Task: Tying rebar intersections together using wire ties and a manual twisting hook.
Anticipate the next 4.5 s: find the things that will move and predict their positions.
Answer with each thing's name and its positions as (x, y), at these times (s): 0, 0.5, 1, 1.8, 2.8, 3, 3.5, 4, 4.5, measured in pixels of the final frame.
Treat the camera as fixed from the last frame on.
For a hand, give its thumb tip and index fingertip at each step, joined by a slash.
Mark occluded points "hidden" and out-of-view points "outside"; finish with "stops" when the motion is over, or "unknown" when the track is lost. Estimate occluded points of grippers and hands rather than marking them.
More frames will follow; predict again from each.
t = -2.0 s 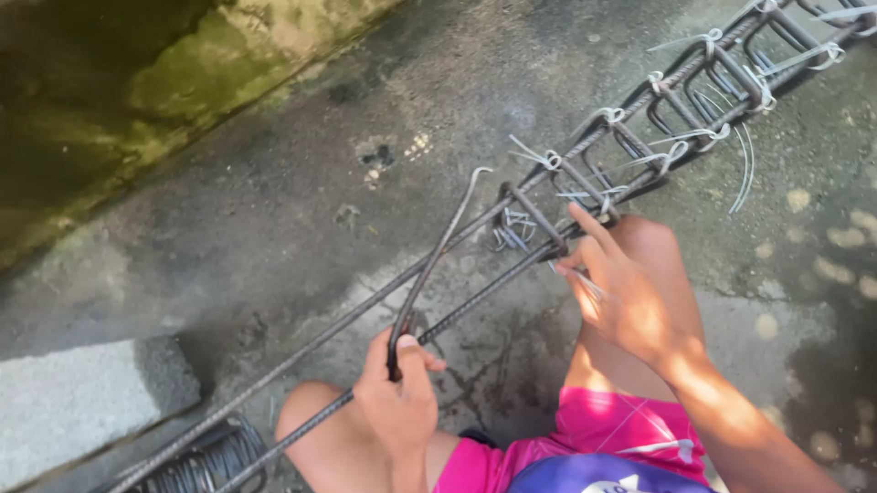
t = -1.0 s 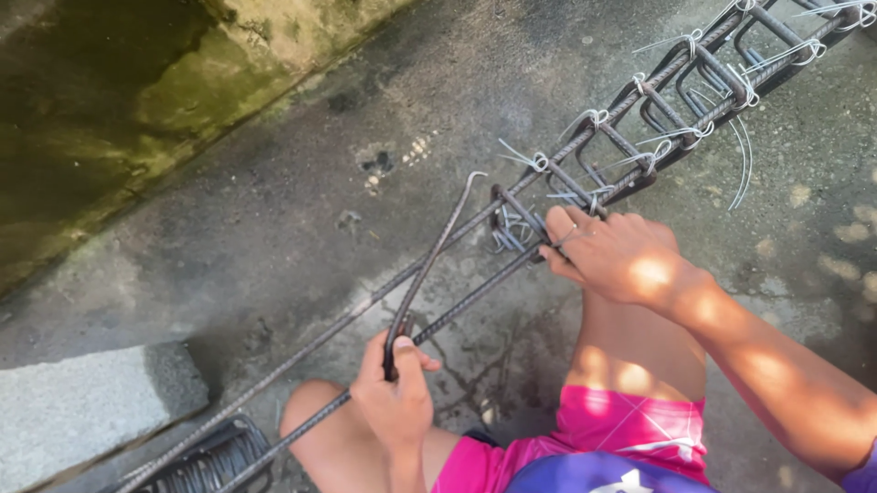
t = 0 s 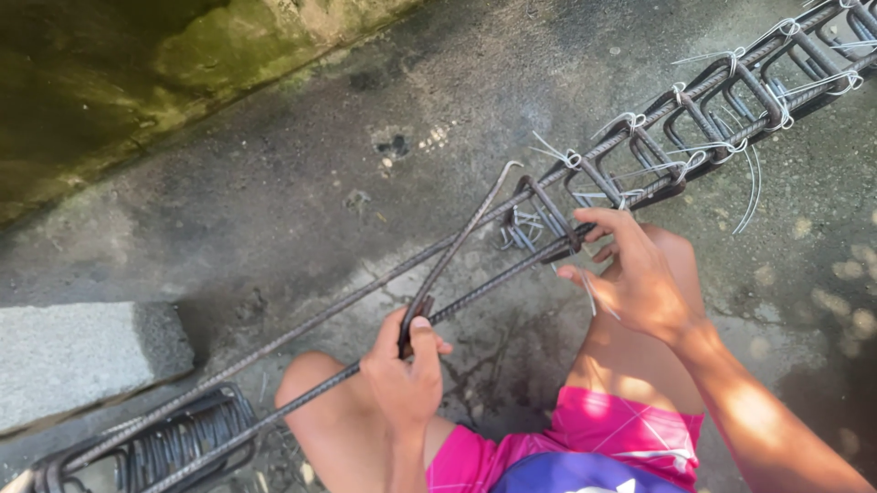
bent rebar twisting hook: (445, 257) (447, 258) (448, 257) (487, 300) (503, 334) (529, 325) (534, 332) (514, 357) (528, 336)
folded silver wire tie: (581, 271) (572, 253) (570, 252) (569, 249) (582, 253) stops
left hand: (420, 326)/(421, 313) (421, 325)/(422, 312) (421, 325)/(422, 312) (464, 384)/(448, 367) (498, 414)/(509, 402) (521, 408)/(537, 396) (524, 417)/(539, 407) (513, 429)/(526, 412) (521, 417)/(530, 405)
right hand: (566, 283)/(579, 218) (567, 265)/(587, 229) (565, 269)/(588, 222) (561, 267)/(594, 235) (577, 277)/(600, 215) (580, 273)/(601, 217) (579, 272)/(600, 215) (580, 275)/(596, 215) (577, 268)/(595, 212)

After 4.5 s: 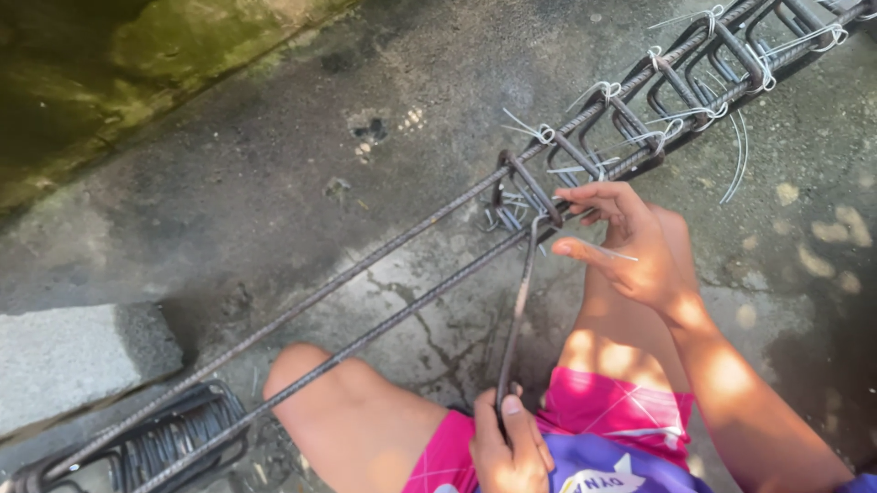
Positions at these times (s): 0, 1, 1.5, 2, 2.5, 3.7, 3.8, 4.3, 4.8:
bent rebar twisting hook: (515, 325) (388, 275) (373, 267) (368, 287) (345, 277) stops
folded silver wire tie: (559, 236) (561, 247) (529, 307) (513, 318) (495, 313) (481, 216) (474, 226) (466, 230) (443, 242)
left hand: (510, 406)/(519, 394) (416, 337)/(387, 305) (399, 350)/(375, 308) (400, 356)/(342, 323) (527, 366)/(511, 365) (485, 308)/(470, 266) (491, 305)/(479, 275) (476, 307)/(483, 279) (465, 292)/(474, 294)
right hand: (559, 255)/(575, 197) (568, 236)/(554, 254) (531, 273)/(529, 317) (510, 284)/(512, 327) (481, 280)/(487, 326) (461, 192)/(461, 219) (458, 207)/(456, 232) (451, 219)/(447, 239) (436, 255)/(435, 268)

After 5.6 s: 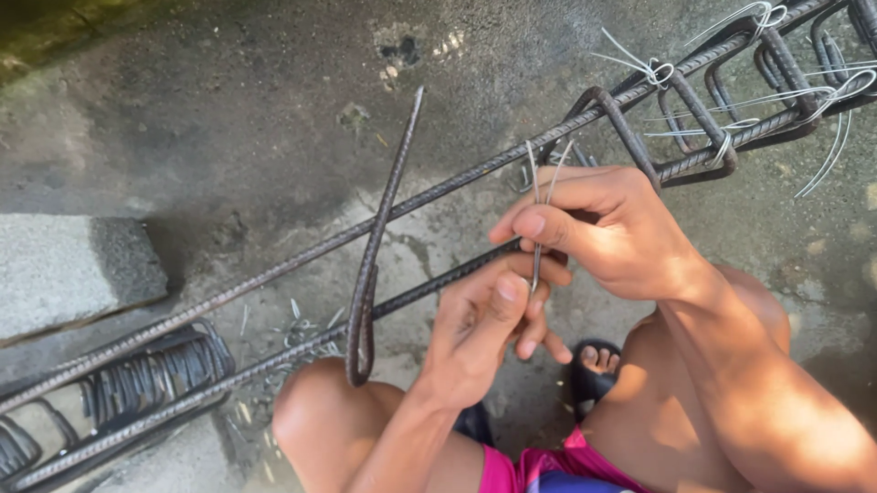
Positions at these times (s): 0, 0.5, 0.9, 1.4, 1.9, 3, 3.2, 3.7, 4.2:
bent rebar twisting hook: (375, 240) (375, 240) (384, 231) (573, 368) (528, 233) (599, 207) (586, 210) (512, 232) (482, 295)
folded silver wire tie: (539, 230) (545, 239) (762, 136) (848, 234) outside (670, 218) (671, 192) (646, 216) (647, 208)
left hand: (511, 279)/(557, 277) (516, 281)/(543, 307) (403, 285)/(356, 260) (482, 409)/(467, 400) (494, 345)/(486, 328) (545, 349)/(532, 339) (511, 352)/(504, 339) (467, 347)/(467, 330) (424, 390)/(412, 347)
right hand: (522, 227)/(505, 234) (539, 237)/(505, 243) (872, 92)/(799, 90) (834, 374)/(826, 381) outside (695, 192)/(671, 182) (695, 166)/(669, 165) (656, 219)/(651, 199) (615, 240)/(623, 240)

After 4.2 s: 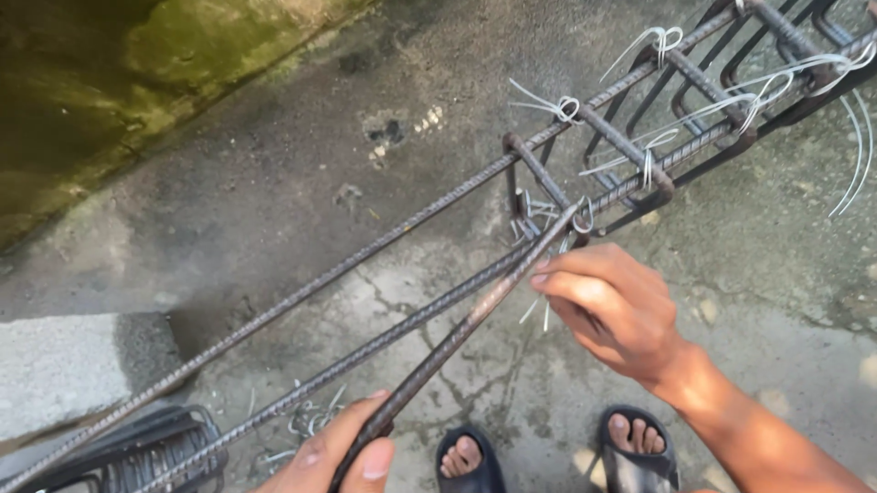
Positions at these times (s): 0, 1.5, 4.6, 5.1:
bent rebar twisting hook: (445, 349) (476, 352) hidden hidden
folded silver wire tie: (565, 246) (590, 233) (564, 235) (564, 235)
right hand: (544, 282)/(541, 280) (571, 240)/(556, 215) (552, 256)/(504, 195) (550, 258)/(506, 193)

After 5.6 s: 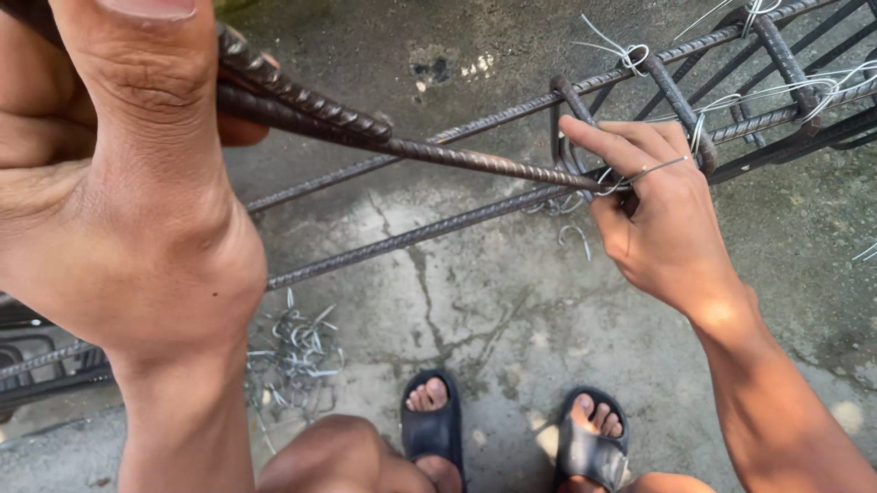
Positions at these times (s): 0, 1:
bent rebar twisting hook: (370, 137) (378, 259)
left hand: (18, 34)/(126, 111) (177, 198)/(227, 260)
right hand: (605, 200)/(566, 125) (603, 210)/(606, 128)

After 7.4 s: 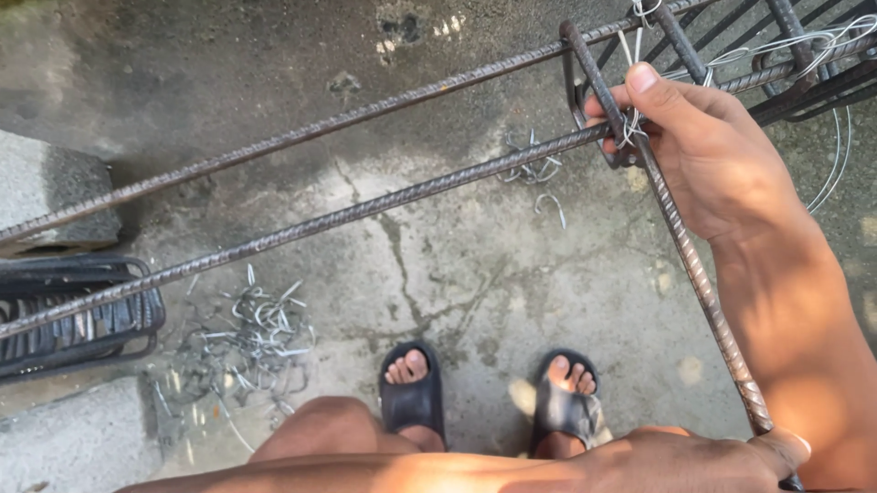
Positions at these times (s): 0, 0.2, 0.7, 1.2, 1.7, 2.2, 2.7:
bent rebar twisting hook: (706, 301) (712, 302) (707, 310) (702, 319) (603, 200) (493, 183) (490, 174)
left hand: (819, 459)/(803, 463) (795, 467)/(793, 481) unknown
right hand: (646, 83)/(607, 104) (638, 79)/(607, 95) (659, 125)/(649, 72) (659, 200)/(652, 156) (626, 195)/(655, 153) (607, 141)/(636, 80) (610, 132)/(643, 53)

